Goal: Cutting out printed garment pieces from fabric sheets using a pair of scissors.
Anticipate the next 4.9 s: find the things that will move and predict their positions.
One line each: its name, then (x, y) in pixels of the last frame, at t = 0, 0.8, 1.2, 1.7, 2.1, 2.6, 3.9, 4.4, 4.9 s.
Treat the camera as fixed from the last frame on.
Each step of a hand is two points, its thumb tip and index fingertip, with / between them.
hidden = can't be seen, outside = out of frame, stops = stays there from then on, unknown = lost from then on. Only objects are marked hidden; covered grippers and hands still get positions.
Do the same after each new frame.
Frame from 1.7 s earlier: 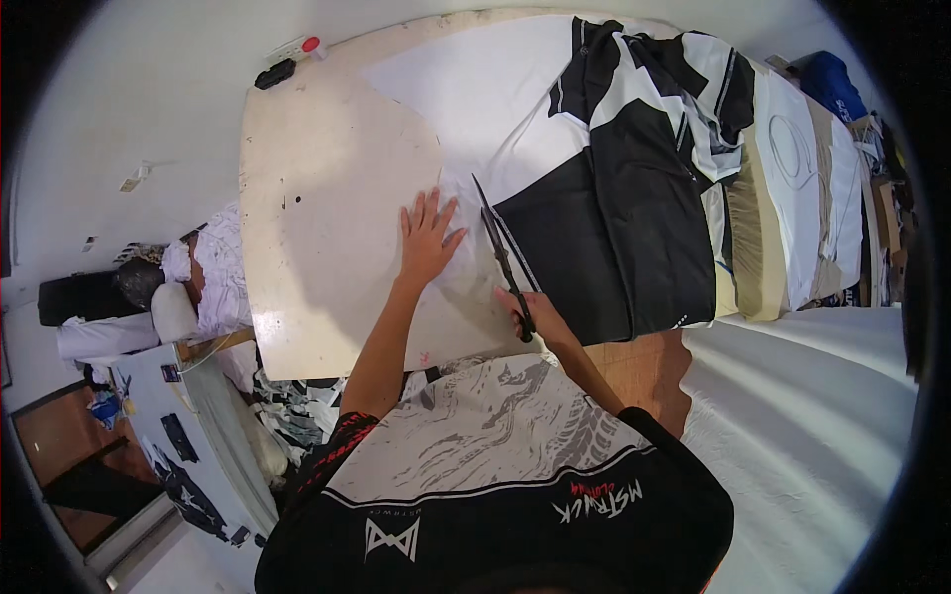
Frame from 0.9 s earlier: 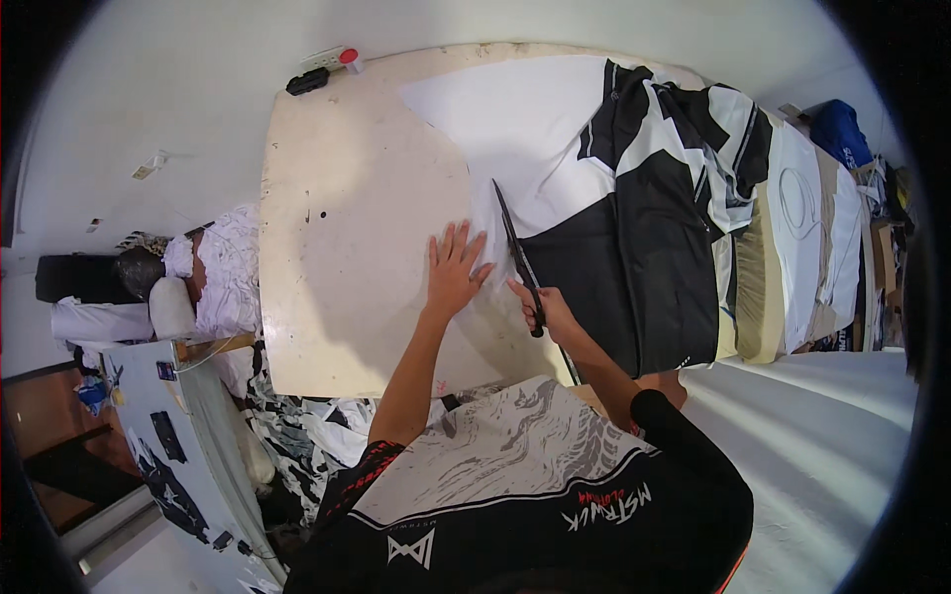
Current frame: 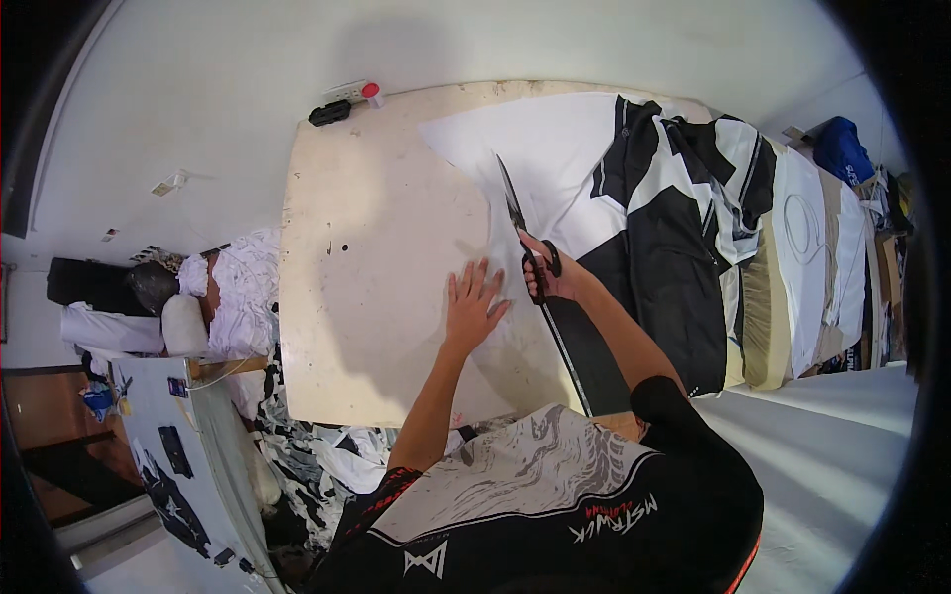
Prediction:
black tailor scissors: (523, 235) (520, 230) (527, 245) (506, 186) (497, 164) (489, 150) (484, 337) stops
white fabric offcut: (502, 282) (497, 261) (498, 269) (491, 261) (486, 254) (477, 241) hidden hidden hidden
left hand: (508, 303)/(500, 270) (508, 303)/(501, 272) (496, 294)/(484, 269) (497, 294)/(483, 267) (493, 294)/(479, 267) (491, 296)/(482, 270) (531, 273)/(531, 250) (565, 246)/(571, 219) (559, 194)/(555, 174)
right hand: (522, 236)/(537, 267) (514, 227)/(525, 255) (531, 251)/(539, 280) (499, 185)/(516, 211) (491, 162)/(504, 193) (484, 148)/(498, 175) (523, 345)/(540, 320) (644, 349)/(649, 341) (618, 353)/(623, 353)

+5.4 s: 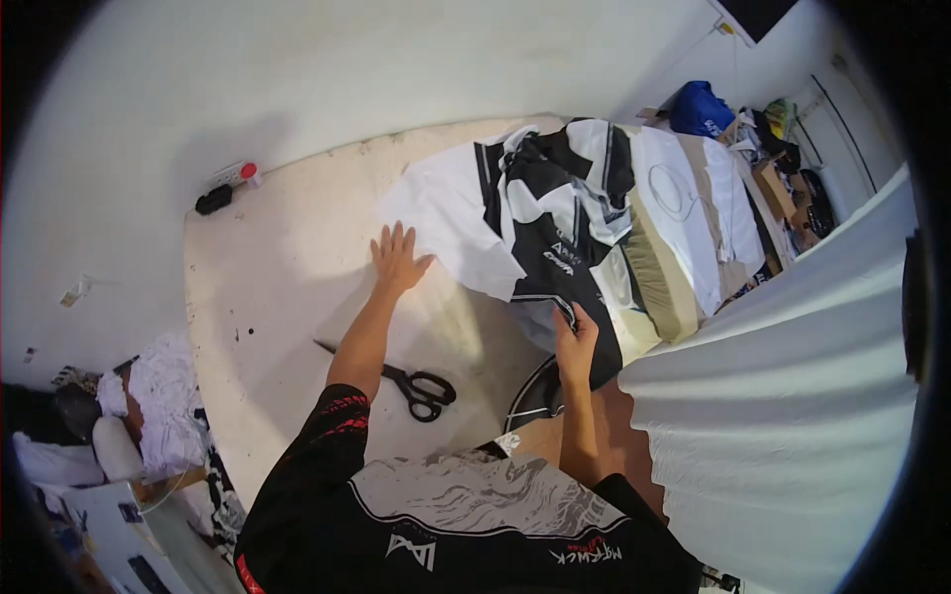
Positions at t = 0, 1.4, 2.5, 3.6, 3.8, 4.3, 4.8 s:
black tailor scissors: (398, 377) (398, 377) hidden (422, 419) (418, 417) (478, 448) (549, 466)
black and white printed fabric sheet: (535, 238) (403, 216) (394, 338) (404, 315) (400, 323) (379, 341) (396, 364)
left hand: (429, 256)/(409, 230) (147, 141)/(202, 129) (137, 431)/(143, 418) (255, 419)/(246, 417) (250, 418)/(244, 417) (242, 435)/(238, 435) (350, 480)/(350, 459)
right hand: (555, 306)/(554, 314) (519, 224)/(526, 216) (642, 290)/(639, 286) (424, 421)/(422, 409) (427, 409)/(425, 393) (492, 472)/(499, 461) (537, 496)/(539, 497)

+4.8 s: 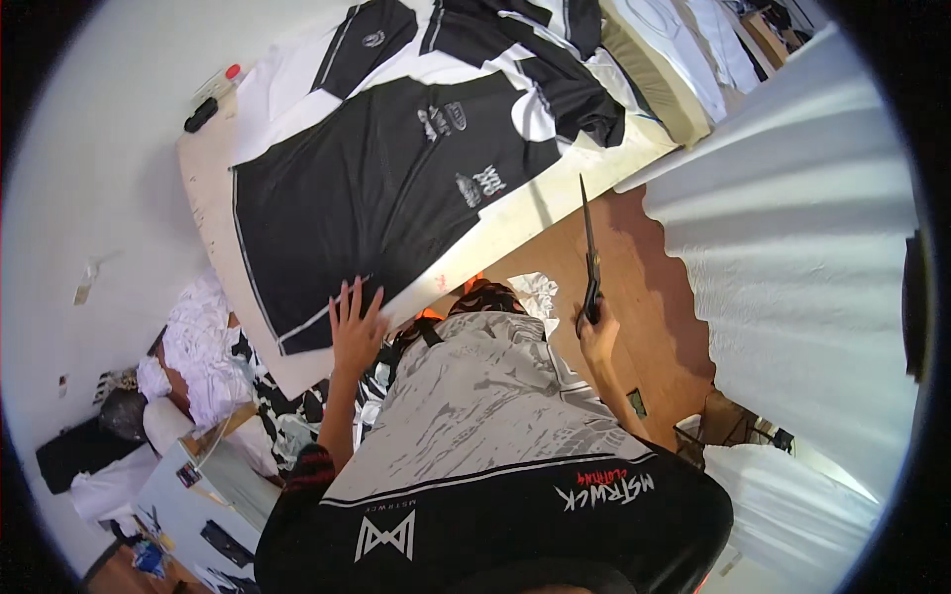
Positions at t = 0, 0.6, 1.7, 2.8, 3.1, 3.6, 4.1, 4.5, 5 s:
black tailor scissors: (591, 264) (588, 104) outside (587, 45) (578, 62) (625, 140) (629, 156) stops
black and white printed fabric sheet: (409, 156) (425, 140) (398, 71) (392, 105) (406, 123) (416, 143) (416, 132) (420, 130) (442, 118)
left hand: (382, 320)/(379, 293) (337, 316)/(335, 314) (194, 202)/(189, 197) (301, 317)/(295, 305) (329, 327)/(323, 319) (355, 322)/(344, 308) (449, 223)/(437, 205) (456, 209)/(453, 200) (384, 193)/(378, 190)
right hand: (585, 310)/(587, 311) (563, 130)/(578, 137) (529, 26)/(528, 17) (598, 80)/(598, 78) (593, 93)/(596, 90) (624, 174)/(630, 175) (616, 179)/(627, 185) (495, 181)/(483, 164) (522, 167)/(514, 156)

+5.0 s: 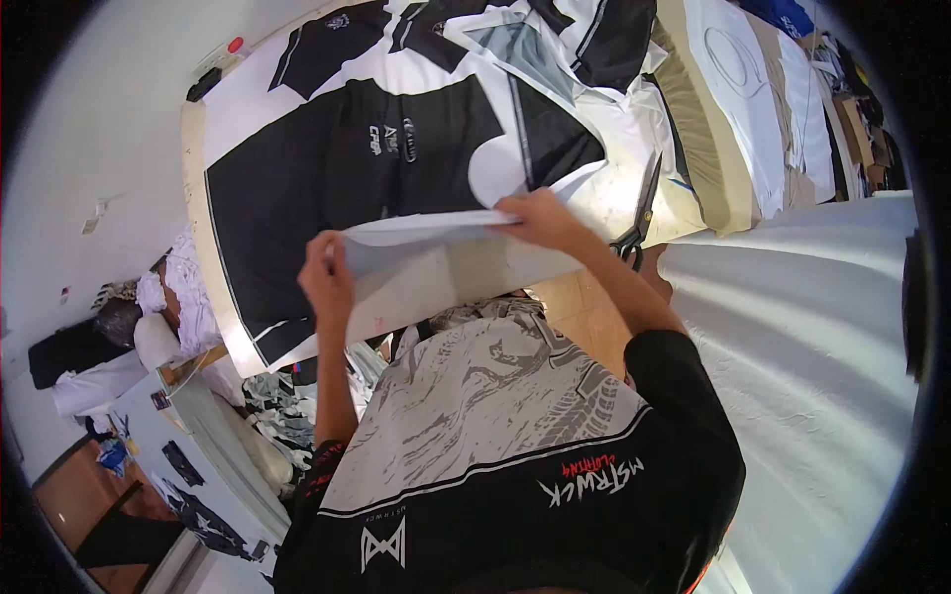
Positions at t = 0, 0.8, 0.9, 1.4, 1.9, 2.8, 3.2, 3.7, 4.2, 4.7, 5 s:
black and white printed fabric sheet: (416, 156) outside (440, 36) (390, 136) (417, 149) (441, 148) (437, 130) (438, 127) (402, 144) (398, 143) (391, 138)
left hand: (335, 242)/(330, 235) (56, 291)/(47, 294) (139, 295)/(118, 296) (314, 308)/(306, 279) (315, 265)/(293, 250) (324, 202)/(308, 188) (339, 118)/(327, 103) (313, 102)/(287, 96) (260, 122)/(234, 129) (221, 176)/(202, 190) (226, 229)/(208, 240)

